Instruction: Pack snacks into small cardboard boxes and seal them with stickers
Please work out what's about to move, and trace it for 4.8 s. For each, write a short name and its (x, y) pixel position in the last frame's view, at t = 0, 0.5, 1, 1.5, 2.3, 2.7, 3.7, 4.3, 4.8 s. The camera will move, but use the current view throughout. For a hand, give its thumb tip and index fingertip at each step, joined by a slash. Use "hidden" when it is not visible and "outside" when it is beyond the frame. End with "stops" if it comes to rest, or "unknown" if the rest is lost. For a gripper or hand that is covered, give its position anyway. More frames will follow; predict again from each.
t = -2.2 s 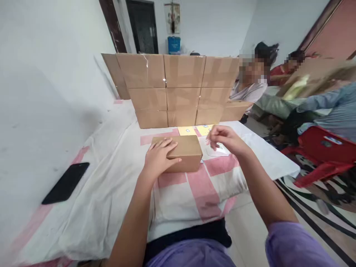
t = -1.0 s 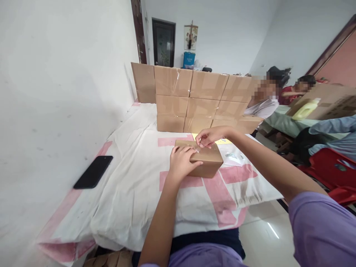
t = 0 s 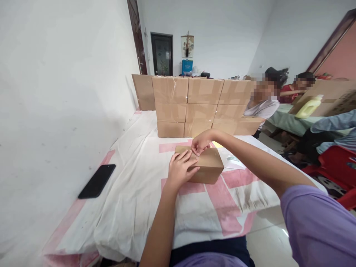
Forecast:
small brown cardboard box: (201, 165) (201, 163) (201, 163) (187, 158) (177, 152) (178, 152) (184, 154) (184, 154) (180, 153)
small blue-edged white sticker: hidden hidden hidden (226, 141) (224, 141) (217, 138) (227, 138) (214, 149) hidden
piece of clear tape: (194, 155) (196, 157) (187, 154) (179, 151) (179, 151) (179, 151) hidden hidden hidden
left hand: (198, 166)/(198, 161) (197, 166)/(199, 161) (197, 168)/(199, 162) (182, 166)/(187, 161) (175, 159)/(178, 157) (176, 163)/(177, 159) (204, 133)/(198, 138) (206, 147)/(202, 147) unknown
right hand: (198, 159)/(199, 154) (197, 158)/(200, 150) (209, 150)/(212, 147) (230, 144)/(229, 143) (224, 141)/(224, 142) (215, 138)/(216, 140) (227, 138)/(226, 139) (214, 149)/(213, 152) (197, 159)/(199, 163)

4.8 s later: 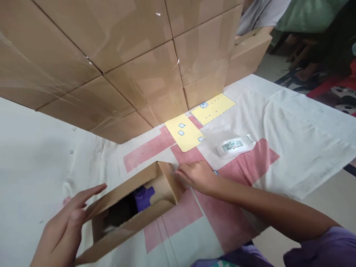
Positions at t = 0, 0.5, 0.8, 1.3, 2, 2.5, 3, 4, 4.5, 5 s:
small brown cardboard box: (131, 210) (135, 199) (143, 194) (142, 196) (141, 196) (147, 196) (152, 189) (297, 133) (259, 84) (265, 77)
right hand: (176, 172)/(183, 174) (177, 170)/(180, 174) (174, 172)/(179, 176) (175, 178)/(172, 180) (185, 184)/(172, 175) (181, 196)/(168, 162) (178, 199)/(168, 161) (329, 195)/outside (271, 91)/(295, 80) (170, 139)/(175, 139)

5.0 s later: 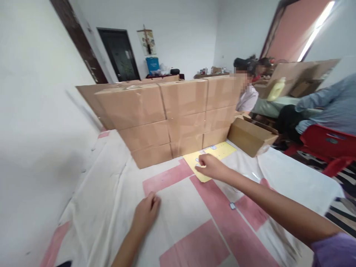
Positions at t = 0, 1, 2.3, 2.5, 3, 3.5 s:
small brown cardboard box: hidden (133, 125) (70, 141) (102, 174) (181, 220) (186, 218)
green and white drink carton: hidden (134, 147) (100, 175) (34, 240) (164, 211) hidden
left hand: (155, 200)/(153, 207) (134, 192)/(133, 194) (97, 171)/(101, 170) (38, 234)/(52, 220) (165, 226)/(164, 185) unknown
right hand: (197, 167)/(202, 167) (124, 132)/(130, 126) (101, 151)/(71, 150) (142, 177)/(111, 190) (197, 221)/(175, 239) (200, 245)/(183, 252)

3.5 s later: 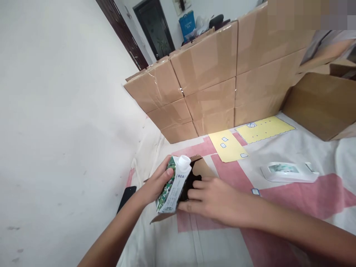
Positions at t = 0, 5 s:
small brown cardboard box: (186, 185) (176, 180)
right hand: (193, 207)/(179, 205) (185, 206)/(175, 204)

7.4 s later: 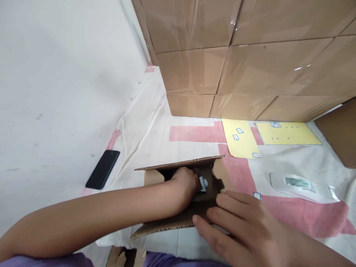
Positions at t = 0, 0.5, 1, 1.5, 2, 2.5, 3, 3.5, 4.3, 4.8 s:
green and white drink carton: (199, 184) (188, 194) hidden hidden hidden hidden hidden hidden hidden hidden
white tape dispenser: (302, 187) (302, 187) (302, 187) (302, 187) (302, 187) (298, 194) (285, 191) (286, 183) hidden hidden
left hand: (193, 189)/(194, 187) outside/(132, 208) (151, 184)/(143, 160) (187, 205)/(182, 177) (190, 204)/(181, 177) (191, 206)/(181, 179) (192, 209)/(182, 180) (192, 209)/(181, 180) (192, 211)/(181, 183) (193, 214)/(181, 186)
right hand: (206, 228)/(198, 225) (225, 211)/(216, 204) (220, 177)/(222, 154) (337, 210)/(316, 195) (324, 192)/(327, 196) (314, 197)/(323, 199) (298, 198)/(306, 200) (306, 189)/(304, 190) unknown

